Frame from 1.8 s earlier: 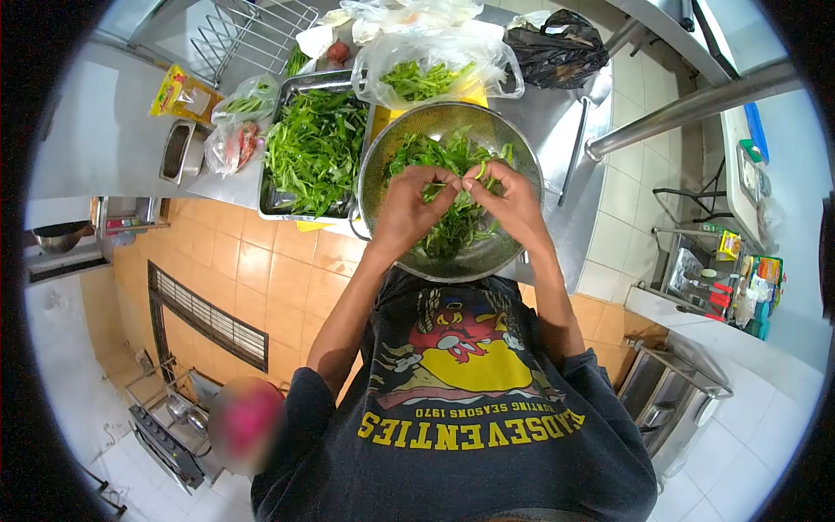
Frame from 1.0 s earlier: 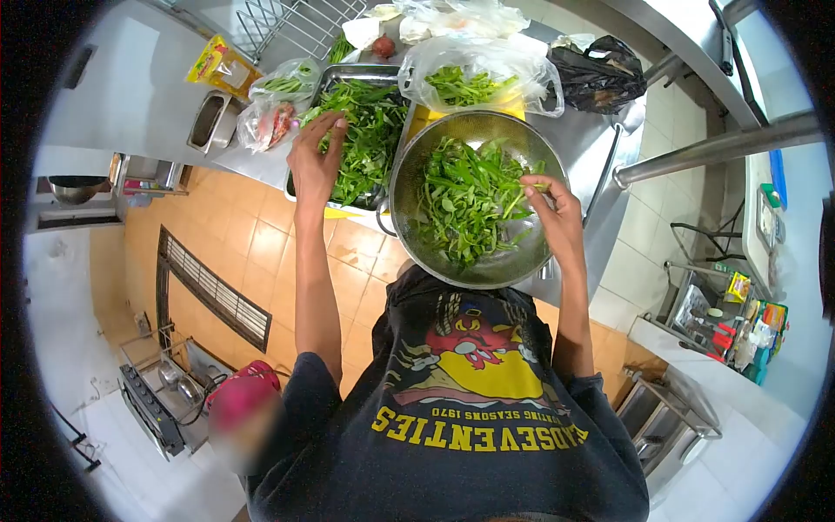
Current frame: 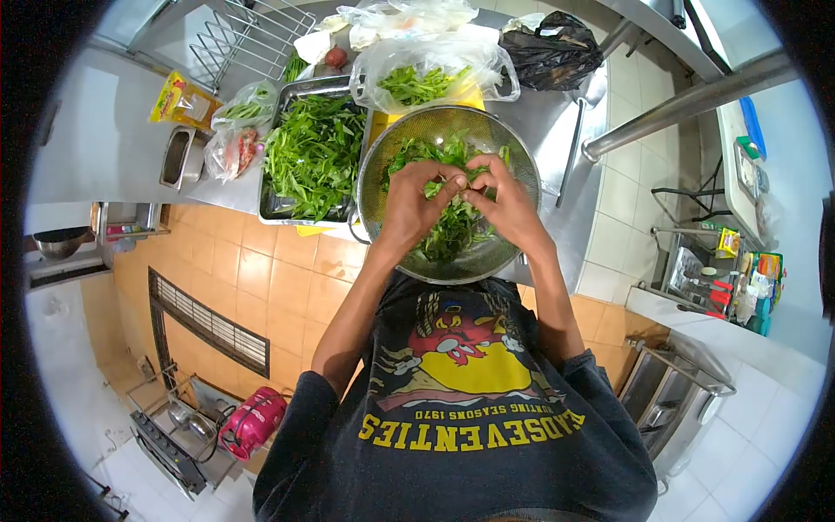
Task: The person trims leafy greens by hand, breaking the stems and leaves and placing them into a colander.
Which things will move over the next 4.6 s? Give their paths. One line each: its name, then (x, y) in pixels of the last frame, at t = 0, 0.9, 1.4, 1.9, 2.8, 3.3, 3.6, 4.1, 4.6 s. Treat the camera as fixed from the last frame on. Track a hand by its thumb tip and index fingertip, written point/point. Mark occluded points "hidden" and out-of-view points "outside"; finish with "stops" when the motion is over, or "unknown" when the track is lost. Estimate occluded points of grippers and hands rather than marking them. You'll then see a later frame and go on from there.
leafy green stem: (466, 184) (492, 175) (478, 176) (454, 180) (483, 188) hidden hidden hidden hidden
leafy green sprig: hidden hidden hidden hidden hidden (472, 184) (460, 182) (448, 188) (446, 185)
left hand: (460, 183)/(455, 174) (357, 163)/(359, 151) (370, 164)/(367, 151) (428, 179)/(426, 172) (288, 160)/(285, 150) (351, 169)/(350, 154) (440, 197)/(435, 183) (428, 184)/(422, 179) (442, 187)/(441, 168)
right hand: (467, 194)/(473, 168) (494, 174)/(494, 168) (482, 179)/(475, 166) (464, 186)/(468, 165) (487, 189)/(484, 178) (481, 184)/(478, 168) (474, 170)/(478, 173) (476, 170)/(471, 166) (460, 187)/(460, 178)

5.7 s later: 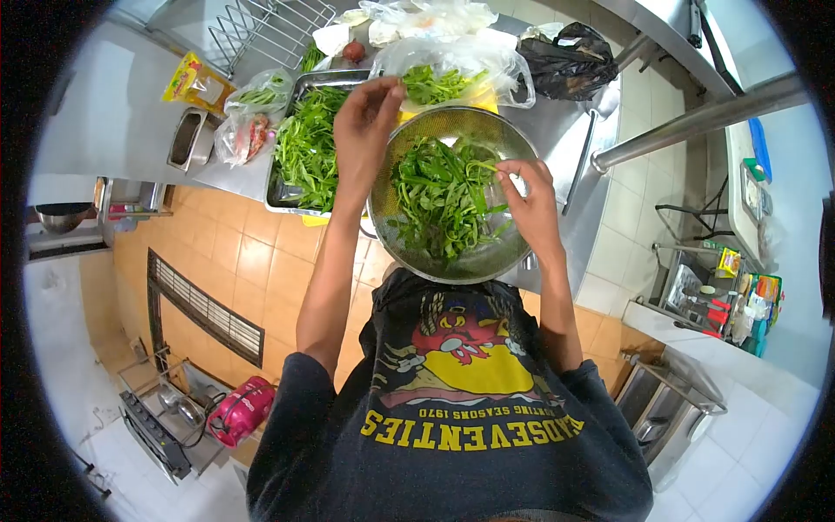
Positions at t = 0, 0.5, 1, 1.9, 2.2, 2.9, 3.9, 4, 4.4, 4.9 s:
leafy green sprig: (480, 167) (490, 165) (469, 172) (467, 175) (478, 172) (490, 184) (468, 164) (466, 166) (473, 176) (494, 180)
left hand: (402, 93)/(398, 81) (452, 135)/(453, 122) (460, 175)/(459, 162) (460, 177)/(459, 176) (449, 164)/(458, 172) (450, 125)/(452, 112) (447, 166)/(445, 163) (447, 168)/(442, 166) (466, 184)/(464, 174) (485, 184)/(487, 174)
right hand: (502, 176)/(502, 170) (507, 180)/(502, 170) (481, 182)/(481, 171) (474, 177)/(475, 173) (486, 175)/(484, 171) (506, 182)/(499, 168) (491, 179)/(496, 161) (485, 183)/(489, 166) (486, 182)/(487, 175) (503, 186)/(505, 180)

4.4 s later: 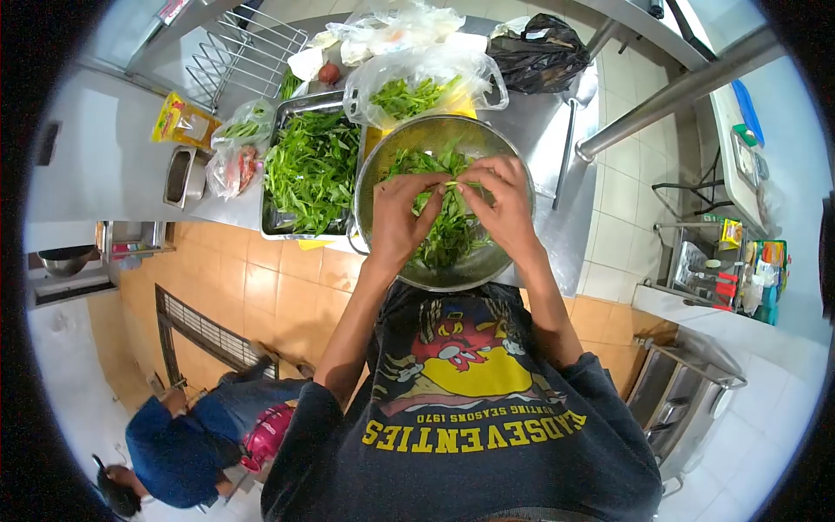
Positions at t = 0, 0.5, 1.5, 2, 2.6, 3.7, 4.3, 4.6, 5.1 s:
leafy green sprig: (451, 184) (473, 185) (459, 194) (433, 190) (426, 179) (441, 206) hidden hidden hidden
left hand: (445, 192)/(442, 183) (464, 191)/(465, 180) (284, 152)/(286, 141) (408, 204)/(418, 180) (414, 184)/(419, 171) (430, 211)/(438, 213) (307, 154)/(309, 145) (295, 151)/(292, 145) (282, 138)/(283, 129)
right hand: (465, 188)/(466, 181) (483, 190)/(484, 183) (470, 192)/(471, 183) (444, 194)/(447, 186) (469, 193)/(471, 185) (463, 199)/(462, 189) (465, 208)/(464, 197) (457, 201)/(456, 195) (463, 208)/(463, 199)

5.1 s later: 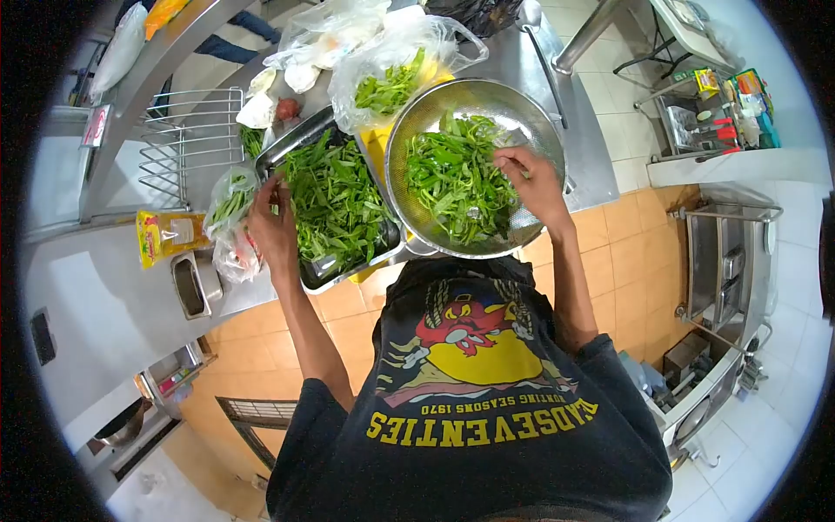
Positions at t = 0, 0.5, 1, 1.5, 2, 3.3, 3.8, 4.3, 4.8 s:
left hand: (285, 185)/(280, 177) (419, 175)/(420, 160) (447, 155)/(451, 137) (441, 139)/(444, 122) (415, 138)/(416, 124) (330, 164)/(325, 154) (287, 179)/(280, 177) (324, 170)/(321, 158) (299, 185)/(297, 177)
right hand: (503, 162)/(496, 155) (492, 171)/(488, 162) (501, 174)/(498, 166) (471, 158)/(473, 143) (488, 154)/(491, 138) (481, 153)/(480, 143) (505, 158)/(511, 154) (534, 172)/(529, 153) (510, 165)/(499, 147)

